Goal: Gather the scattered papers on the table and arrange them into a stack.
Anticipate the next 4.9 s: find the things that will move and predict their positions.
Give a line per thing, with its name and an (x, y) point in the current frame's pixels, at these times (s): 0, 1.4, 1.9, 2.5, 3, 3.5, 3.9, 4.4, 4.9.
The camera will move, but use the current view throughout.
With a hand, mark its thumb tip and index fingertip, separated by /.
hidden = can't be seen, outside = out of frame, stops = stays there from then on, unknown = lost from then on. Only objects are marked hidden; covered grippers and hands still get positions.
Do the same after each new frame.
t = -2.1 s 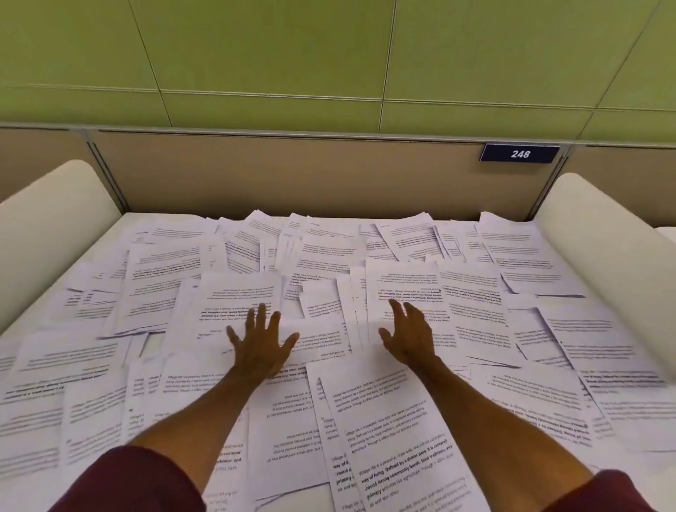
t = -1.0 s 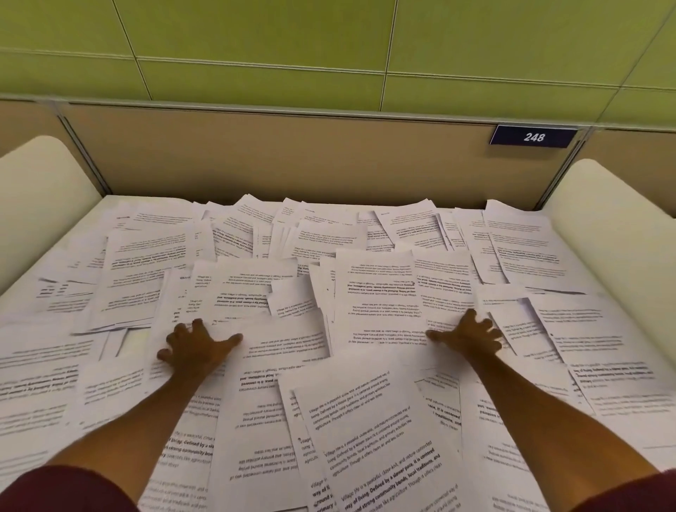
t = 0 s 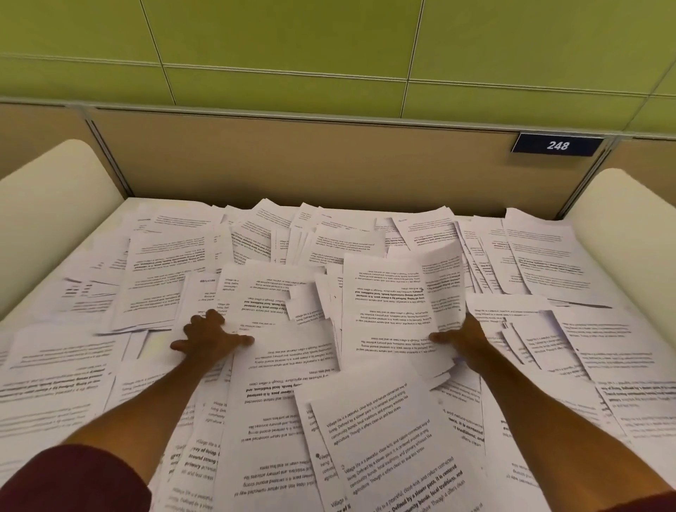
main stack of printed papers: (396, 306) (375, 299) (372, 294) (375, 262) (384, 253) (336, 308) (315, 331) (314, 329) (310, 336)
fanned bunch of printed sheets: (269, 333) (258, 325) (250, 300) (232, 230) (249, 207) (258, 350) hidden hidden hidden
left hand: (254, 340)/(221, 325) (226, 320)/(221, 304) (229, 299)/(227, 291) (194, 236)/(185, 231) (211, 213)/(197, 202) (247, 300)/(245, 295) (247, 322)/(249, 324) (257, 340)/(248, 319) (266, 339)/(256, 317)
right hand: (426, 344)/(439, 321) (404, 328)/(414, 311) (401, 317)/(408, 301) (404, 298)/(411, 288) (410, 293)/(416, 282) (383, 321)/(386, 307) (369, 328)/(389, 310) (391, 306)/(405, 306) (376, 329)/(379, 318)

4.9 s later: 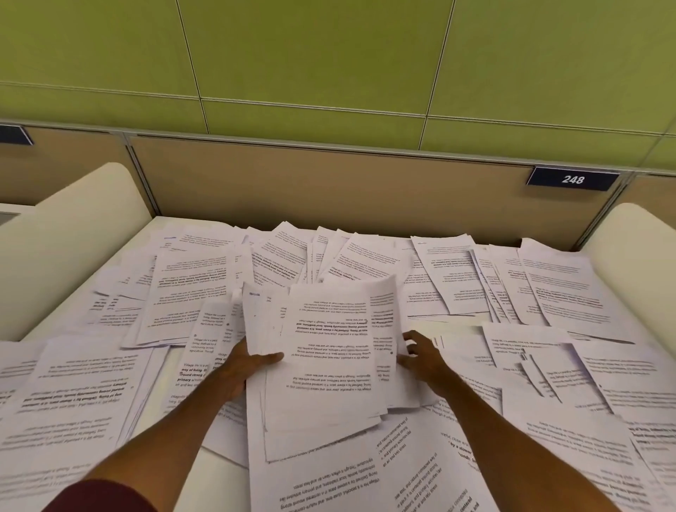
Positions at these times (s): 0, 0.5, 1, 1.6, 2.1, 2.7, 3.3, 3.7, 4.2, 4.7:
main stack of printed papers: (327, 359) (322, 341) (355, 216) (345, 261) (289, 346) (330, 349) (366, 316) (376, 305) (364, 336) (358, 345)
small bunch of printed sheets: (206, 359) (206, 359) (206, 359) (206, 359) (206, 359) (206, 359) (246, 363) (258, 357) (253, 370) (250, 378)
left hand: (284, 360)/(274, 338) (286, 334)/(283, 313) (317, 238)/(306, 222) (314, 268)/(299, 252) (248, 344)/(247, 326) (282, 356)/(275, 329) (265, 345)/(225, 327) (251, 352)/(192, 343) (277, 341)/(278, 331) (258, 347)/(240, 344)
right hand: (393, 355)/(396, 343) (369, 339)/(388, 316) (386, 260)/(395, 244) (382, 272)/(391, 263) (397, 348)/(421, 334) (380, 328)/(392, 333) (399, 330)/(406, 317) (405, 327)/(415, 313) (395, 346)/(401, 332) (398, 348)/(399, 339)

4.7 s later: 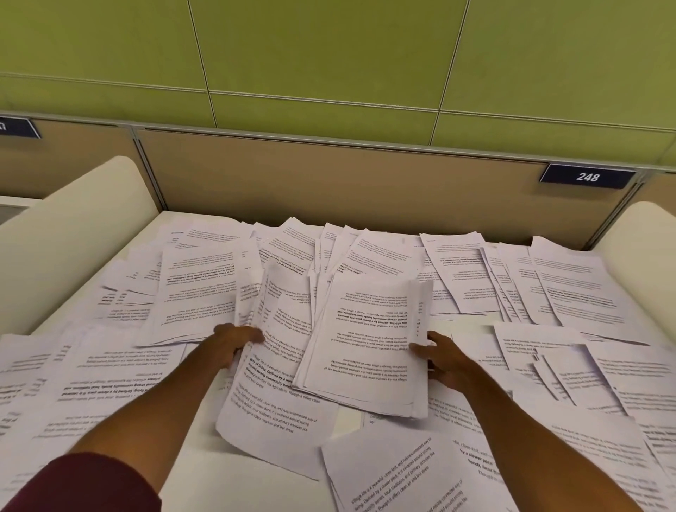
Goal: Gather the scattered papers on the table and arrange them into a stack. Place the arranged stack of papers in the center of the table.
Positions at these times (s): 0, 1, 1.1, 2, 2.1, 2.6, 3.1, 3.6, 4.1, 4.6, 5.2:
main stack of printed papers: (368, 343) (340, 349) (353, 340) (337, 352) (338, 358) (340, 346) (355, 212) (355, 269) (379, 373) (398, 397) (410, 392)
small bunch of printed sheets: (272, 380) (257, 403) (251, 393) (300, 392) (318, 397) hidden hidden hidden hidden hidden hidden
left hand: (267, 344)/(249, 340) (276, 362)/(272, 345) (261, 353)/(254, 334) (292, 342)/(284, 336) (307, 342)/(293, 341) (316, 337)/(302, 313) (318, 237)/(305, 227) (317, 272)/(309, 257) (334, 355)/(335, 345) (358, 374)/(356, 359) (368, 384)/(364, 351)
right hand: (408, 346)/(409, 337) (388, 354)/(386, 335) (398, 348)/(397, 331) (400, 332)/(389, 334) (391, 320)/(384, 329) (378, 342)/(385, 315) (394, 252)/(400, 239) (399, 273)/(409, 257) (423, 355)/(429, 346) (447, 384)/(469, 368) (472, 390)/(470, 368)

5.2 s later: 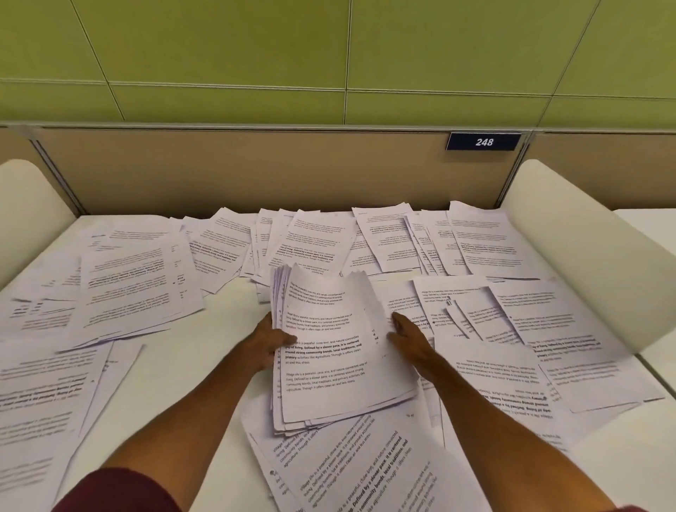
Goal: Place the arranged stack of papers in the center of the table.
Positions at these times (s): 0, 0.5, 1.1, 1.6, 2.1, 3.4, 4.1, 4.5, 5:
main stack of printed papers: (338, 348) (314, 301) (320, 309) (337, 299) (341, 299) (346, 332) (330, 357) (314, 260) (302, 240)
few overlapping printed sheets: (354, 459) (354, 459) (354, 459) (319, 410) (289, 409) (243, 353) (321, 363) hidden hidden
left hand: (297, 347)/(294, 320) (280, 308)/(281, 292) (284, 318)/(287, 299) (271, 332)/(252, 335) (259, 331)/(249, 322) (250, 280)/(237, 317) (293, 329)/(290, 320) (286, 273)/(281, 260) (275, 216)/(253, 206)
right hand: (391, 336)/(391, 319) (368, 315)/(376, 306) (354, 320)/(355, 314) (366, 310)/(379, 301) (370, 310)/(382, 301) (366, 333)/(370, 327) (359, 333)/(360, 321) (353, 273)/(356, 258) (338, 216)/(353, 202)

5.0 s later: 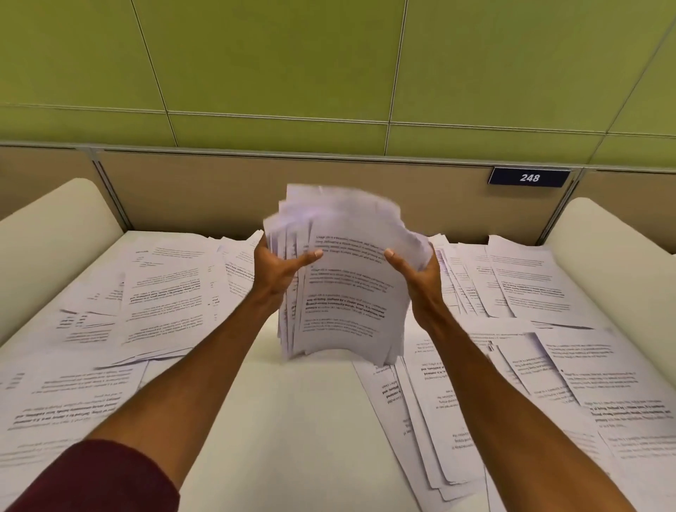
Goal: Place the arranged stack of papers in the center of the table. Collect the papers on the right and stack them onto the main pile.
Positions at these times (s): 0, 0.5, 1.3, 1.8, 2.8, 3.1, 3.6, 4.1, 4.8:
main stack of printed papers: (344, 277) (344, 288) (348, 283) (346, 286) (378, 338) (390, 302) (395, 312) (449, 381) (475, 401)
loose pile of printed sheets: (597, 393) (597, 393) (597, 393) (597, 393) (597, 393) (597, 393) (597, 393) (597, 393) (579, 381)
left hand: (319, 251)/(296, 238) (311, 263)/(301, 250) (311, 266)/(301, 259) (317, 294)/(311, 278) (338, 329)/(346, 315) (351, 311)/(354, 288) (359, 305)/(356, 286) (397, 381)/(401, 345) (413, 341)/(426, 358)
right hand: (385, 255)/(398, 239) (392, 260)/(397, 256) (436, 265)/(400, 262) (373, 280)/(386, 270) (418, 341)/(409, 341) (422, 337)/(421, 319) (434, 327)/(440, 311) (517, 370)/(520, 374) (614, 438)/(629, 432)

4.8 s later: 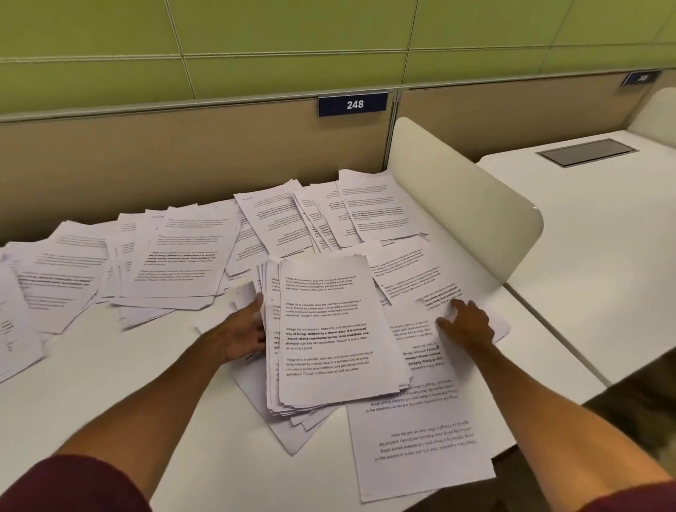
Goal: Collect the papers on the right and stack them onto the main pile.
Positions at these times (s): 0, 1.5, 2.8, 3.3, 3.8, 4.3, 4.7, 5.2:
main stack of printed papers: (330, 329) (328, 323) (332, 327) (315, 333) (279, 336) (293, 354) (296, 350) (227, 349)
loose pile of printed sheets: (423, 280) (446, 274) hidden hidden hidden hidden hidden hidden
pair of printed sheets: (417, 412) (417, 412) (424, 411) (402, 395) (404, 311) (365, 302) (298, 381) hidden
left hand: (259, 295)/(279, 306) (277, 328)/(282, 300) (300, 334)/(293, 312) (280, 342)/(274, 319) (238, 346)/(234, 323) (266, 340)/(264, 327) (276, 350)/(269, 325) (189, 358)/(186, 338)
right hand: (437, 317)/(448, 308) (469, 298)/(480, 286) (418, 341)/(446, 322) (394, 331)/(417, 314) (428, 264)/(435, 258) (386, 286)/(393, 283) (339, 309)/(347, 324) (326, 331)/(363, 302)

